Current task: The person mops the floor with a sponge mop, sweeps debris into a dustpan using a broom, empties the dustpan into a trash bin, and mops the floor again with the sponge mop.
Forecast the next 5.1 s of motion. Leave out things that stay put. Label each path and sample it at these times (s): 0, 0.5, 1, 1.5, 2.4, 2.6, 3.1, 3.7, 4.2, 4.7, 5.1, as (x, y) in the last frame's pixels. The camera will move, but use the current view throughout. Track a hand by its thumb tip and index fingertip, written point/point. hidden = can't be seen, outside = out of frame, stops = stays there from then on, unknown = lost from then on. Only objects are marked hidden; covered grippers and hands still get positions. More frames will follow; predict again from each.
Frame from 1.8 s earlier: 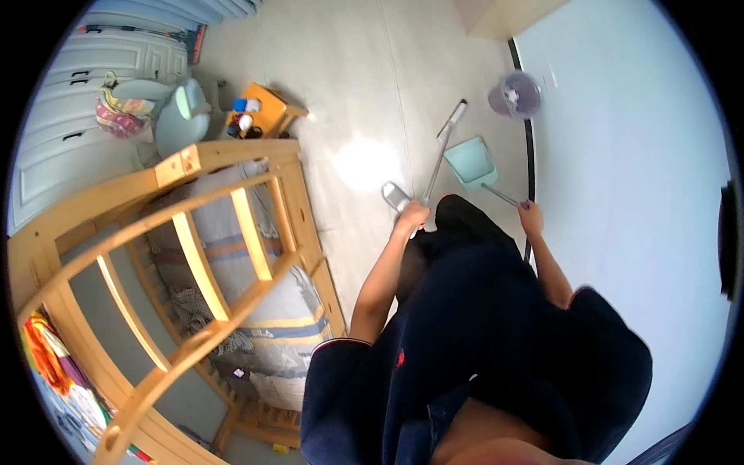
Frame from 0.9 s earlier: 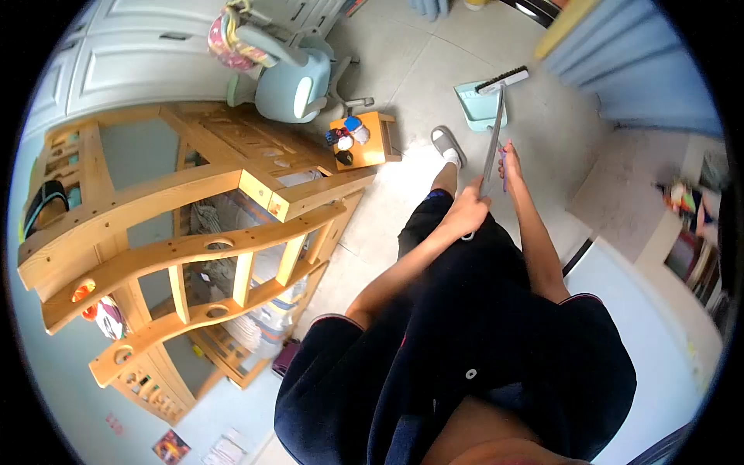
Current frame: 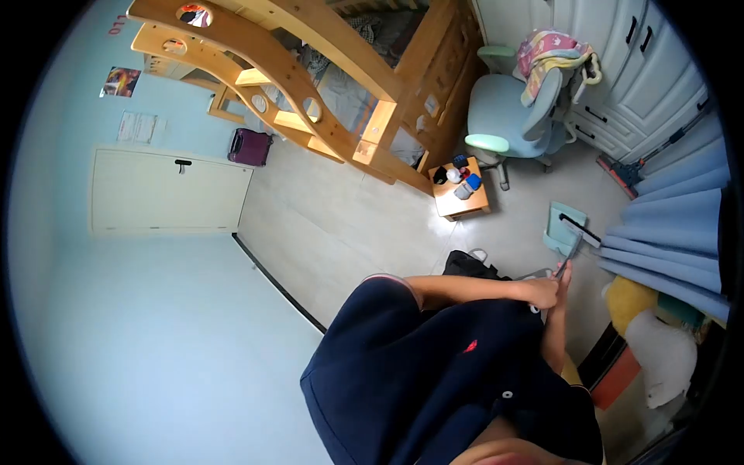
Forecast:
gray broom with black bristles: (571, 252) (612, 267) (637, 268) (619, 256) (615, 265) (615, 268) (623, 260) (630, 238) (633, 230) (626, 228) (640, 210)
mint green long-handled dustpan: (564, 229) (597, 221) (622, 233) (629, 219) (631, 234) (631, 236) (637, 229) (639, 202) (642, 192) (625, 194) (625, 186)
teal and orange sponge mop: (663, 146) (663, 146) (663, 146) (663, 146) (650, 113) (643, 102) (625, 88) (611, 74) (619, 73) stops
left hand: (548, 302)/(548, 293) (600, 312)/(594, 299) (624, 303)/(619, 288) (664, 174)/(660, 172) (676, 104)/(671, 109) (666, 86)/(662, 96) (644, 79)/(642, 80) (628, 71)/(621, 70) (631, 75)/(623, 75) (652, 165)/(644, 163) (654, 236)/(646, 239)
right hand: (572, 264)/(563, 265) (596, 265)/(590, 274) (613, 269)/(612, 265) (623, 263)/(616, 267) (615, 274)/(610, 276) (615, 275)/(610, 277) (622, 268)/(618, 269) (634, 242)/(626, 244) (636, 235)/(631, 235) (633, 237)/(626, 237) (636, 231)/(629, 234)

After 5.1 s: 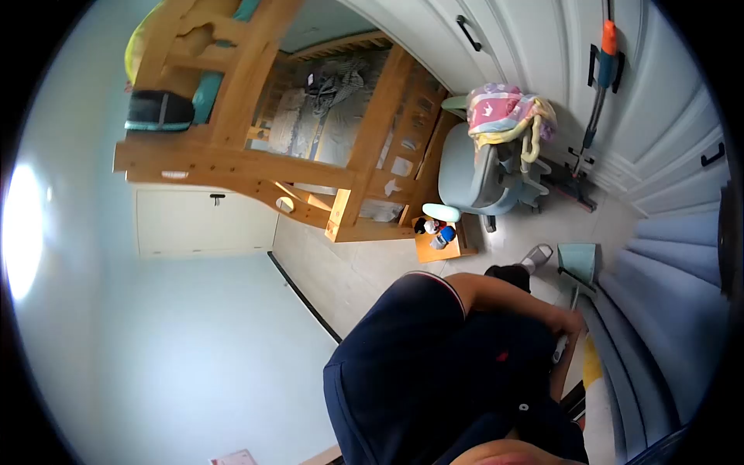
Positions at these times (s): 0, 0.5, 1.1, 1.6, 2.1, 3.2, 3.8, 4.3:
gray broom with black bristles: (572, 305) (579, 320) (599, 257) (620, 237) (616, 243) (556, 300) (452, 345) (379, 372)
mint green long-handled dustpan: (578, 263) (576, 281) (589, 289) (603, 282) (607, 282) (570, 295) (496, 331) (378, 341)
left hand: (579, 339)/(572, 337) (570, 346)/(570, 342) (586, 277)/(583, 279) (611, 253)/(609, 254) (599, 264)/(598, 259) (543, 319)/(538, 323) (453, 364)/(451, 371) (389, 376)/(392, 379)
right hand: (577, 317)/(570, 317) (585, 314)/(576, 322) (578, 347)/(583, 346) (584, 332)/(586, 332) (584, 329)/(587, 330) (587, 331)/(589, 331) (531, 346)/(539, 341) (400, 339)/(406, 332)

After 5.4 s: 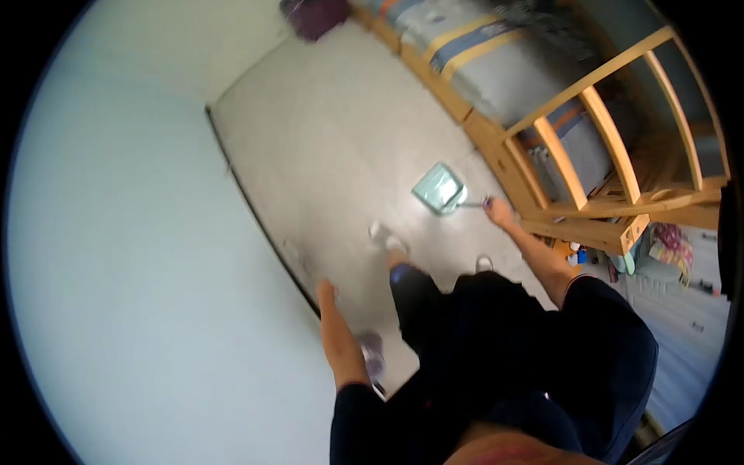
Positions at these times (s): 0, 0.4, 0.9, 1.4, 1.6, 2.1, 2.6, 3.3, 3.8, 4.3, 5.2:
gray broom with black bristles: (307, 266) (305, 164) (377, 111) (396, 128) (371, 98) (314, 36) (361, 50) (375, 170) (441, 243) (453, 317) (367, 339)
mint green long-handled dustpan: (441, 189) (419, 148) (426, 136) (430, 136) (427, 133) (406, 111) (408, 115) (412, 191) (380, 284) (383, 307) (380, 320)
left hand: (334, 286)/(331, 289) (321, 190)/(317, 190) (376, 140)/(376, 146) (376, 140)/(370, 144) (347, 113)/(340, 121) (311, 52)/(309, 53) (351, 72)/(349, 74) (338, 160)/(329, 156) (418, 233)/(411, 226) (444, 309)/(444, 303) (366, 333)/(365, 327)
right hand: (483, 204)/(488, 204) (445, 159)/(451, 161) (443, 142)/(448, 147) (441, 147)/(448, 149) (439, 148)/(445, 149) (402, 132)/(407, 136) (411, 138)/(418, 142) (374, 211)/(379, 215) (344, 289)/(345, 292) (353, 313)/(350, 313) (358, 313)/(364, 324)

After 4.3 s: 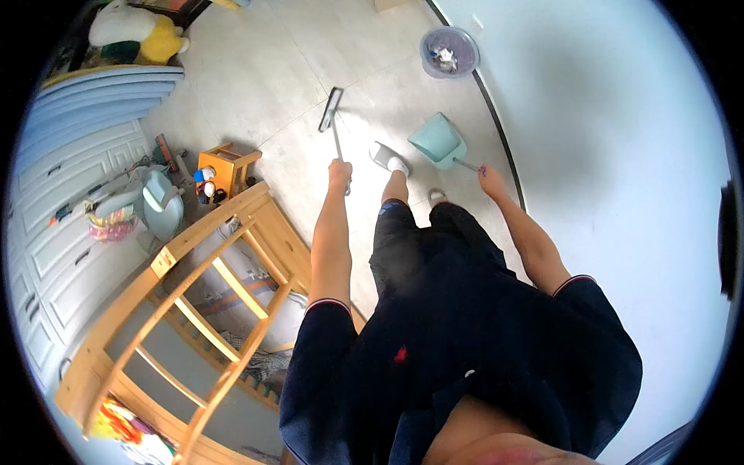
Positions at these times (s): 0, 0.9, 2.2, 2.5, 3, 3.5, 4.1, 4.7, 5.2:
gray broom with black bristles: (336, 137) (455, 188) (377, 8) outside outside outside stops
mint green long-handled dustpan: (438, 141) (433, 125) (373, 41) (389, 28) (421, 23) stops
left hand: (347, 167)/(347, 169) (456, 230)/(455, 237) outside outside (268, 120)/(275, 128) (257, 130)/(265, 132) (200, 64)/(209, 66) (122, 115)/(127, 113) (128, 164)/(130, 160)
right hand: (478, 172)/(482, 169) (468, 195)/(465, 175) (380, 13)/(375, 5) outside outside outside outside (84, 141)/(86, 141) (81, 207)/(82, 208)

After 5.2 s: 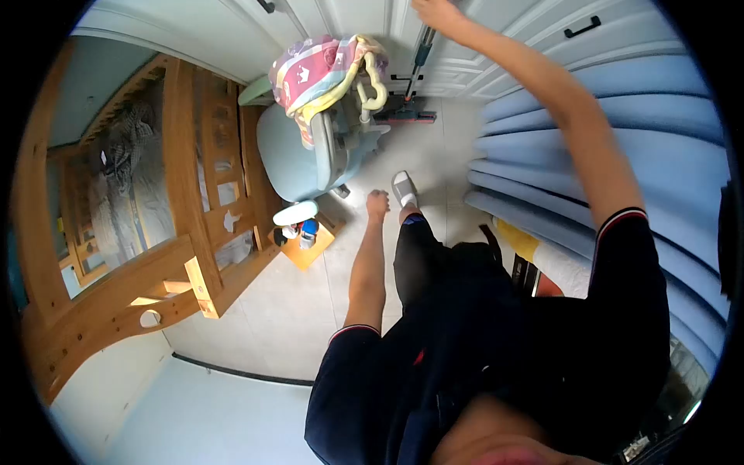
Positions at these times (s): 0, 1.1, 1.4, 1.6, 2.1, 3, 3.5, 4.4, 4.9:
teal and orange sponge mop: (423, 49) (487, 348) (414, 385) (374, 390) (303, 408) (195, 375) (145, 337) (178, 357) (184, 366)
left hand: (383, 195)/(386, 198) (480, 291)/(483, 290) (430, 336)/(437, 334) (385, 352)/(390, 349) (342, 414)/(347, 409) (213, 397)/(217, 399) (154, 348)/(156, 352) (202, 376)/(207, 378) (210, 387)/(215, 389)
right hand: (430, 20)/(429, 15) (554, 341)/(561, 338) (477, 385)/(486, 384) (422, 383)/(433, 383) (322, 388)/(332, 390) (210, 377)/(215, 379) (168, 342)/(172, 341) (200, 365)/(204, 367) (212, 375)/(216, 376)

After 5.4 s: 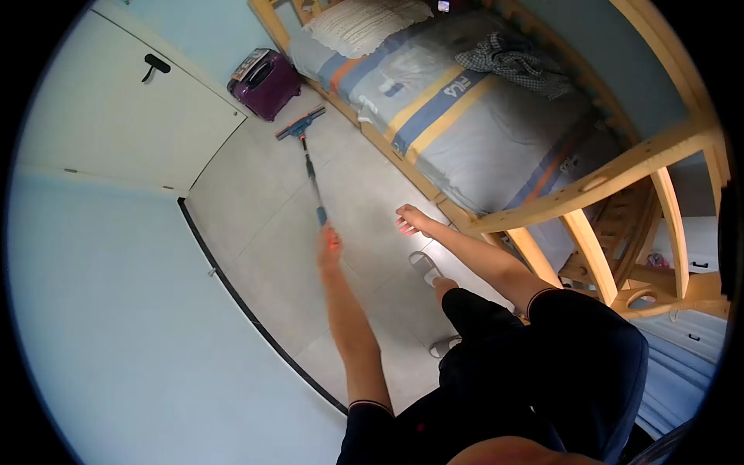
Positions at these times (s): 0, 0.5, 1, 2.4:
teal and orange sponge mop: (312, 172) (396, 363) (381, 406) (406, 439)
left hand: (327, 224)/(330, 232) (441, 423)/(445, 427) (437, 456)/(443, 457) outside
right hand: (396, 213)/(396, 216) (420, 370)/(424, 373) (415, 396)/(416, 397) (430, 393)/(431, 391)

